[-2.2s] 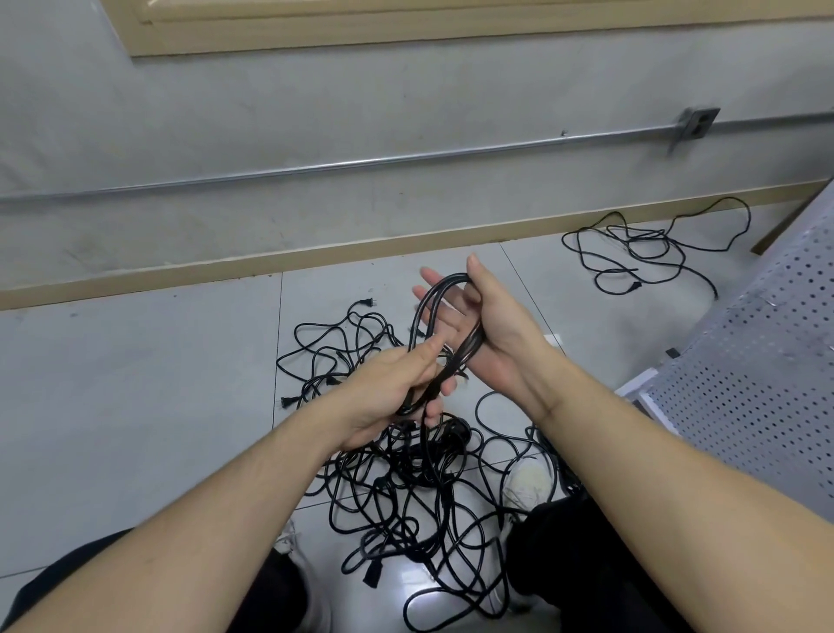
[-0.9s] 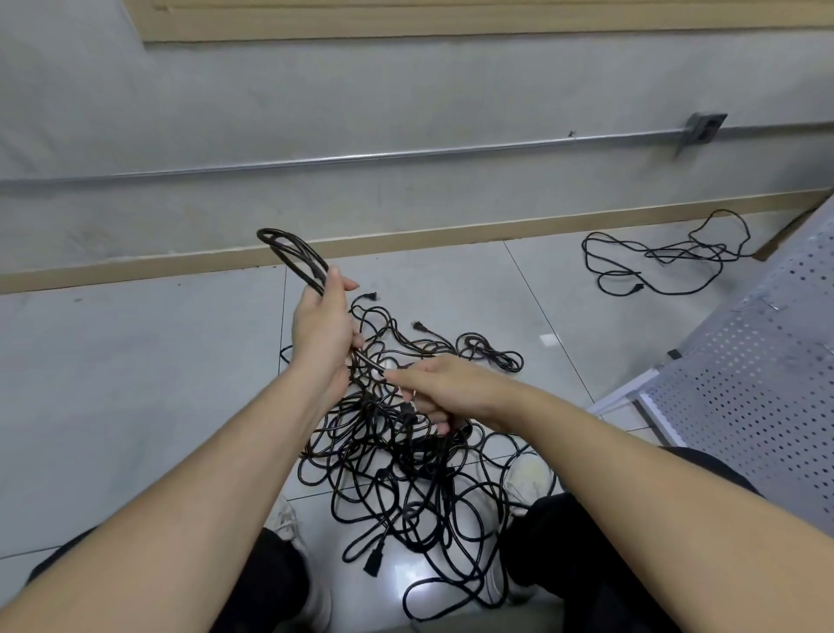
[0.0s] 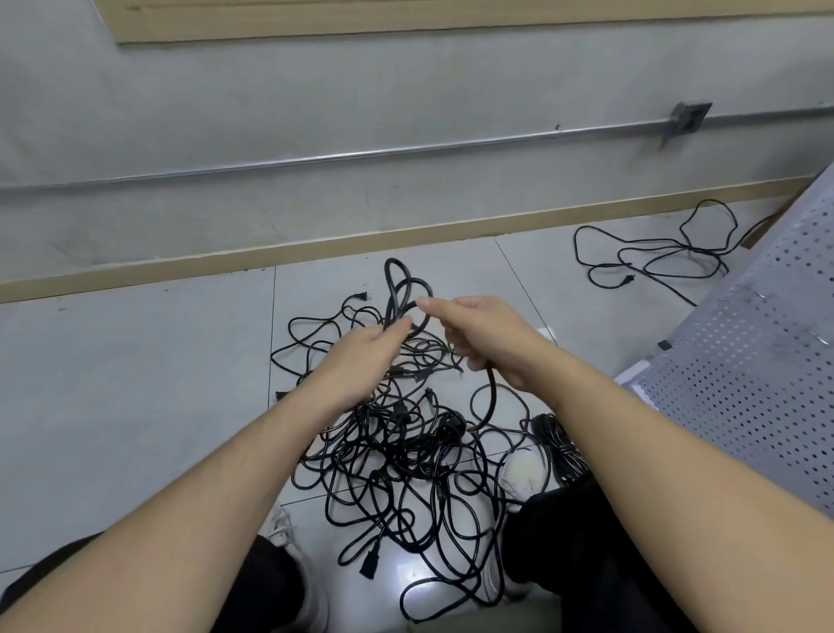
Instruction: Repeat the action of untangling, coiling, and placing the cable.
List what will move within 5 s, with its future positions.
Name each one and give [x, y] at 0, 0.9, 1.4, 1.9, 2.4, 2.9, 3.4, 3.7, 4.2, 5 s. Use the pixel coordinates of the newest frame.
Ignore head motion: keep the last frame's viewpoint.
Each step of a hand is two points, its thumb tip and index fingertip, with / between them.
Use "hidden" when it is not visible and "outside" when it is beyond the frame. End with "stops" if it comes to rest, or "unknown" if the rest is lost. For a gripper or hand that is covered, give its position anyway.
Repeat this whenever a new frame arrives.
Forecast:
long black power cable: [399, 317] [433, 338] [445, 336] [426, 332] [299, 278] [354, 312] [417, 340] [419, 338] [430, 345] [436, 344]
left hand: [406, 310]/[389, 355] [443, 360]/[412, 390] [461, 352]/[461, 389] [446, 333]/[436, 369] [319, 271]/[335, 290] [375, 302]/[390, 335] [449, 351]/[414, 395] [448, 342]/[411, 384] [456, 347]/[424, 394] [453, 336]/[457, 366]
right hand: [415, 300]/[453, 322] [447, 274]/[456, 292] [458, 266]/[490, 285] [464, 259]/[437, 288] [390, 342]/[415, 381] [416, 293]/[424, 313] [415, 294]/[457, 309] [428, 273]/[447, 289] [439, 274]/[465, 283] [460, 256]/[459, 278]

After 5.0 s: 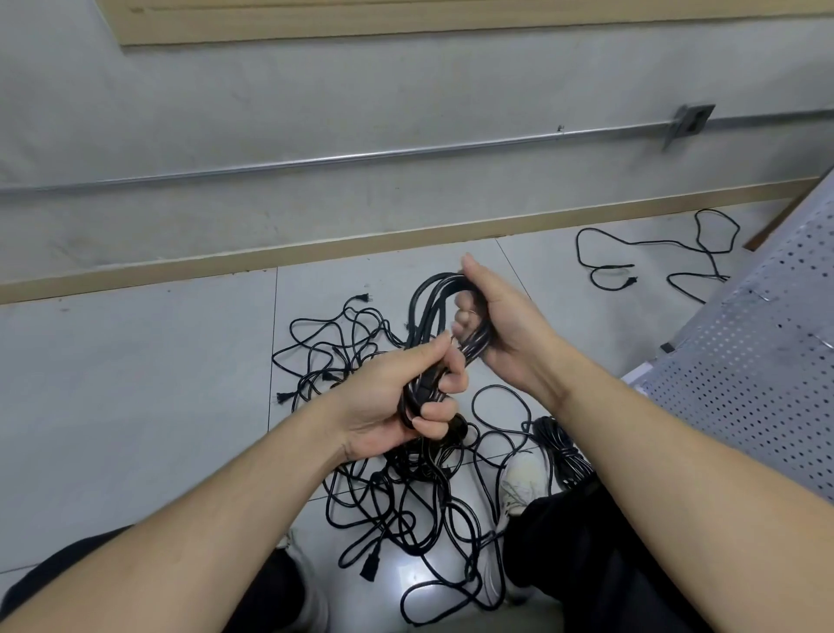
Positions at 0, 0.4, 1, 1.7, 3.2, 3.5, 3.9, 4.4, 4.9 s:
long black power cable: [438, 347] [344, 299] [382, 321] [415, 346] [430, 334] [356, 293] [327, 281] [425, 330] [427, 334]
left hand: [454, 339]/[459, 370] [361, 282]/[382, 295] [408, 313]/[415, 349] [432, 353]/[388, 390] [449, 344]/[450, 366] [375, 287]/[381, 301] [352, 287]/[357, 305] [448, 334]/[436, 383] [449, 354]/[424, 392]
right hand: [461, 258]/[461, 280] [383, 351]/[375, 412] [439, 312]/[447, 332] [450, 300]/[495, 311] [486, 259]/[451, 284] [399, 403]/[393, 416] [418, 363]/[443, 378] [443, 289]/[469, 306] [475, 257]/[485, 269]

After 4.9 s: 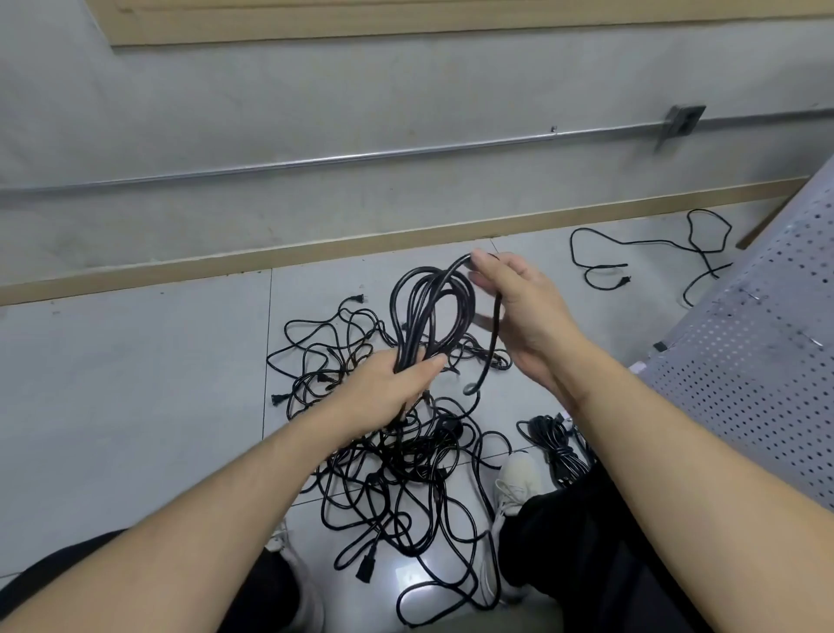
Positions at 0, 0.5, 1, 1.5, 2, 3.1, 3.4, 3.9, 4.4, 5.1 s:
long black power cable: [420, 334] [422, 337] [413, 337] [309, 295] [306, 295] [412, 341] [415, 343] [421, 335] [420, 334] [288, 285]
left hand: [442, 355]/[417, 392] [448, 349]/[450, 356] [442, 333]/[442, 371] [339, 278]/[354, 288] [344, 295]/[352, 309] [441, 350]/[421, 400] [441, 357]/[440, 390] [442, 349]/[419, 382] [442, 345]/[431, 367] [328, 288]/[319, 312]
right hand: [467, 257]/[476, 269] [462, 268]/[446, 288] [464, 272]/[428, 298] [378, 386]/[396, 394] [403, 390]/[441, 394] [453, 259]/[469, 276] [447, 265]/[439, 283] [458, 256]/[461, 274] [464, 250]/[449, 271] [401, 393]/[427, 405]

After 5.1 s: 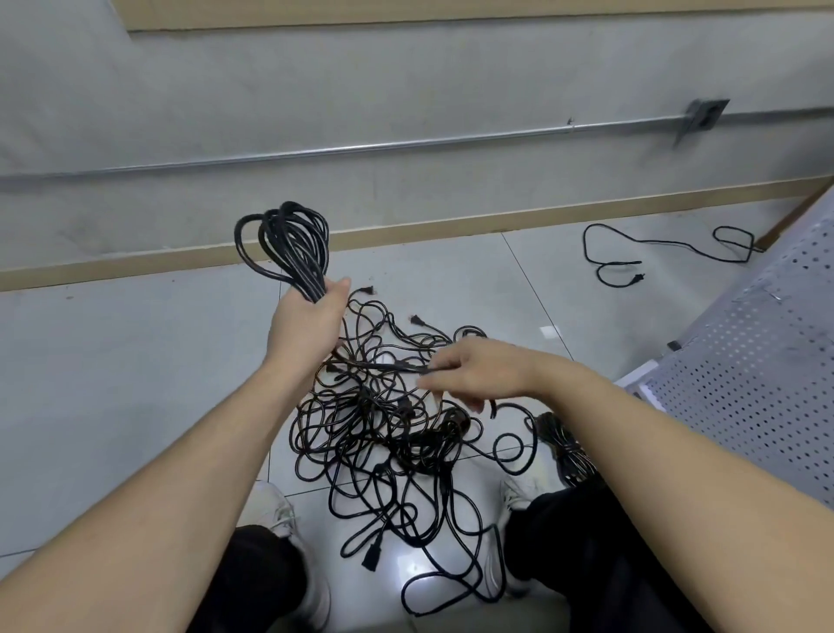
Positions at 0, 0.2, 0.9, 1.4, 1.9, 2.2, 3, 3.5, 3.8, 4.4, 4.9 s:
long black power cable: [305, 274] [354, 297] [410, 320] [424, 333] [437, 335] [441, 337] [318, 276] [366, 292] [395, 314] [434, 327] [445, 345]
left hand: [344, 278]/[335, 301] [377, 314]/[361, 338] [418, 341]/[397, 360] [444, 366]/[436, 387] [454, 367]/[451, 384] [462, 355]/[468, 343] [352, 288]/[342, 277] [377, 311]/[374, 326] [416, 314]/[406, 336] [453, 354]/[440, 369] [472, 364]/[471, 378]
right hand: [415, 384]/[441, 397] [436, 342]/[461, 360] [455, 265]/[468, 289] [454, 266]/[453, 273] [473, 249]/[463, 253] [474, 243]/[460, 252] [380, 363]/[401, 391] [425, 361]/[474, 370] [455, 291]/[444, 309] [453, 252]/[468, 267] [464, 253]/[464, 278]

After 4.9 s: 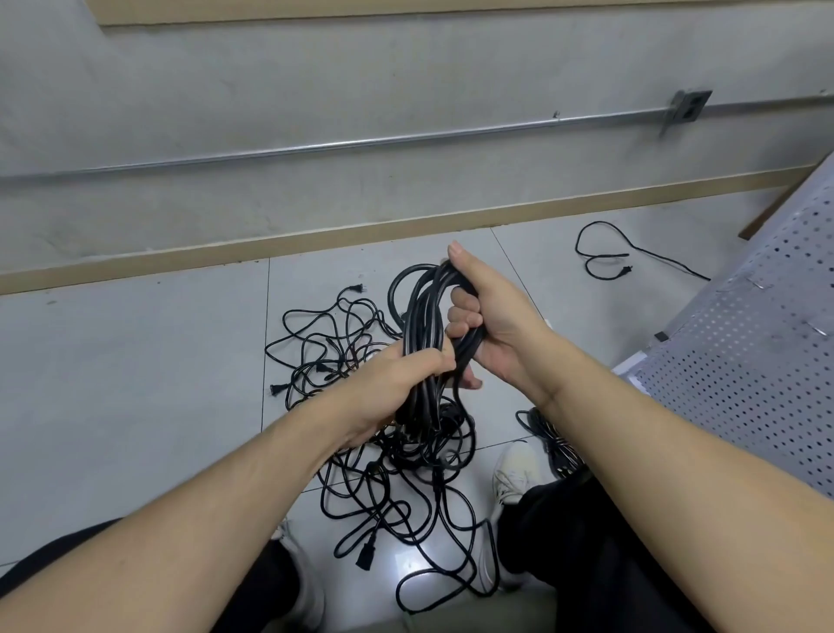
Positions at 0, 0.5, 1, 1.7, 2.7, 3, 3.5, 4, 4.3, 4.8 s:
long black power cable: [430, 342] [380, 293] [325, 273] [381, 305] [408, 336] [422, 337] [426, 348] [327, 276] [293, 272] [380, 313]
left hand: [457, 360]/[456, 374] [413, 310]/[413, 323] [364, 281]/[369, 295] [414, 342]/[401, 346] [422, 374]/[416, 381] [439, 357]/[455, 347] [454, 371]/[472, 373] [354, 276]/[372, 287] [332, 281]/[343, 279] [399, 291]/[421, 338]
right hand: [447, 248]/[447, 273] [419, 285]/[397, 354] [383, 371]/[414, 382] [410, 319]/[416, 334] [422, 262]/[434, 259] [435, 254]/[448, 273] [446, 245]/[452, 268] [390, 319]/[379, 400] [395, 401]/[423, 403] [422, 295]/[423, 322]

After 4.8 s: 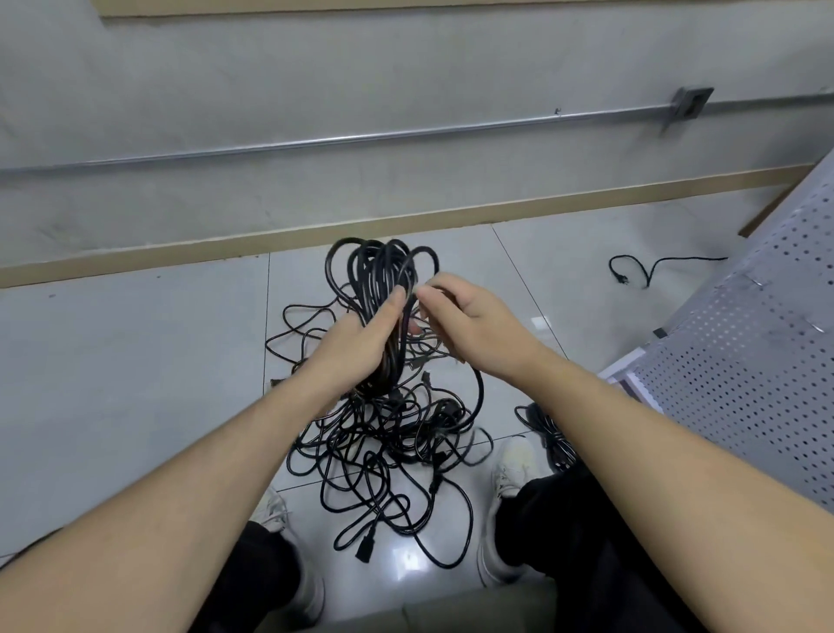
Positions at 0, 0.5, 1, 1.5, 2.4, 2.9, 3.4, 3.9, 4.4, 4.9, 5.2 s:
long black power cable: [380, 307] [373, 302] [394, 306] [417, 320] [389, 292] [283, 264] [393, 319] [371, 310] [409, 326] [395, 312] [392, 309]
left hand: [400, 285]/[421, 331] [404, 320]/[392, 335] [432, 335]/[422, 349] [447, 337]/[428, 352] [415, 307]/[411, 330] [331, 257]/[326, 271] [422, 305]/[424, 354] [395, 346]/[373, 350] [418, 371]/[396, 375] [410, 351]/[391, 363] [402, 341]/[380, 356]
right hand: [423, 289]/[424, 316] [423, 300]/[454, 323] [441, 244]/[456, 238] [442, 240]/[436, 241] [438, 250]/[397, 294] [385, 373]/[425, 387] [408, 327]/[427, 328] [439, 335]/[473, 333] [430, 289]/[458, 249] [468, 262]/[461, 271] [481, 293]/[480, 293]

